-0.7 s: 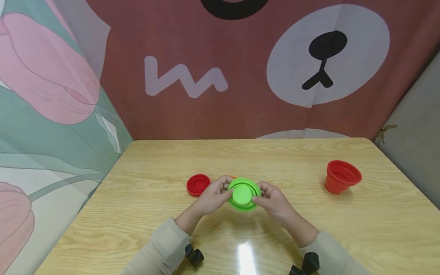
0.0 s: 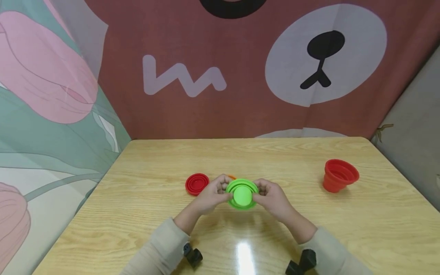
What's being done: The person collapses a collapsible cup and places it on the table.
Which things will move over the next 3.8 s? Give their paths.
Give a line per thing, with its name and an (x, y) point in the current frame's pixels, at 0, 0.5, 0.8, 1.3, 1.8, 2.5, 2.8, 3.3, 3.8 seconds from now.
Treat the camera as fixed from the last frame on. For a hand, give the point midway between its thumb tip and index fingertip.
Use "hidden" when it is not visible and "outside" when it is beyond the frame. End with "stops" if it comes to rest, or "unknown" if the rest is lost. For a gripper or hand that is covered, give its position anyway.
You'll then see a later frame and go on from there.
green collapsible cup: (243, 195) (243, 196) (242, 188) (244, 188) (243, 197) (242, 186) stops
left hand: (237, 192) (241, 189) (238, 184) (240, 184) (241, 191) (237, 181) stops

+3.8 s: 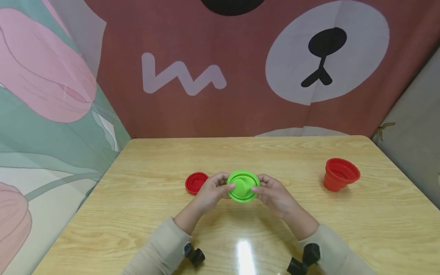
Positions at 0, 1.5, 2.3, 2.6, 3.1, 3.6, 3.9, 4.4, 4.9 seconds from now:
green collapsible cup: (243, 186) (233, 186) (241, 187) (248, 188) (256, 183) (264, 179) (265, 183) (263, 187) (264, 190)
left hand: (238, 183) (234, 183) (241, 180) (244, 180) (249, 178) (252, 176) (254, 178) (256, 181) (259, 183)
right hand: (254, 187) (253, 185) (262, 184) (266, 185) (270, 182) (277, 179) (291, 175) (315, 170) (339, 167)

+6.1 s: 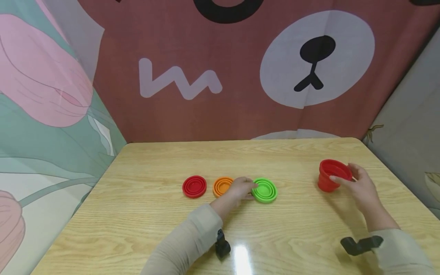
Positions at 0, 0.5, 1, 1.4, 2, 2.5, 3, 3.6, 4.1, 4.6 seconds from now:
large red collapsible cup: (333, 175) (335, 175) (323, 176) (304, 181) (280, 194) (265, 203) (259, 205) (253, 202) (251, 208) (251, 209)
left hand: (259, 184) (255, 182) (252, 180) (250, 178) (245, 178) (246, 183) (246, 187) (239, 186) (239, 193) (240, 197)
right hand: (345, 169) (341, 170) (332, 168) (312, 171) (284, 180) (269, 186) (264, 189) (262, 194) (261, 201) (261, 201)

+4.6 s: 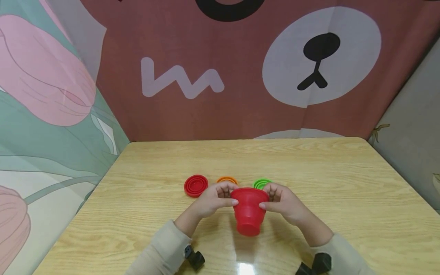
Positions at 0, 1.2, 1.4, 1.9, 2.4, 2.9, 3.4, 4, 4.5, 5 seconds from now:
large red collapsible cup: (250, 210) (245, 192) (244, 192) (244, 190) (243, 191) (245, 191) (245, 200) stops
left hand: (241, 197) (236, 190) (236, 190) (235, 187) (233, 187) (235, 185) (240, 191) (241, 200) (241, 199) (240, 196)
right hand: (262, 202) (256, 193) (255, 194) (256, 191) (257, 192) (258, 191) (253, 198) (251, 203) (253, 203) (253, 197)

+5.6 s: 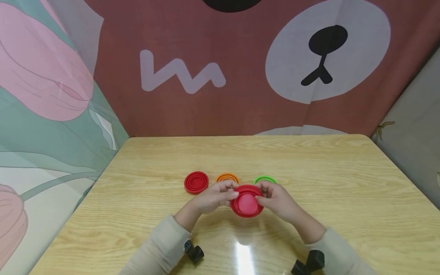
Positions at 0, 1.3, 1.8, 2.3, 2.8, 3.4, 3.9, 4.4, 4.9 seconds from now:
large red collapsible cup: (247, 201) (246, 195) (243, 187) (244, 187) (245, 187) (249, 190) (247, 187) (251, 188) (256, 189)
left hand: (242, 195) (239, 190) (237, 182) (237, 183) (237, 184) (241, 188) (240, 187) (244, 189) (246, 185)
right hand: (253, 196) (254, 194) (255, 192) (254, 192) (255, 189) (258, 190) (259, 187) (263, 188) (267, 190)

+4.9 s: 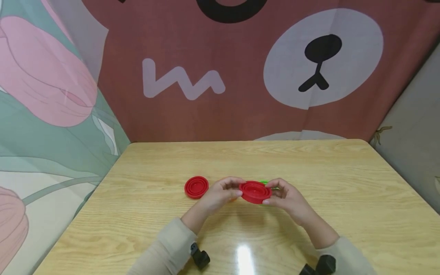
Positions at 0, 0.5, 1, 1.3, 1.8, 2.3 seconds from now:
large red collapsible cup: (255, 192) (259, 190) (263, 193) (266, 191) (270, 191) (283, 189)
left hand: (245, 188) (250, 187) (254, 187) (256, 185) (260, 186) (275, 186)
right hand: (266, 194) (267, 189) (266, 194) (269, 191) (273, 191) (287, 191)

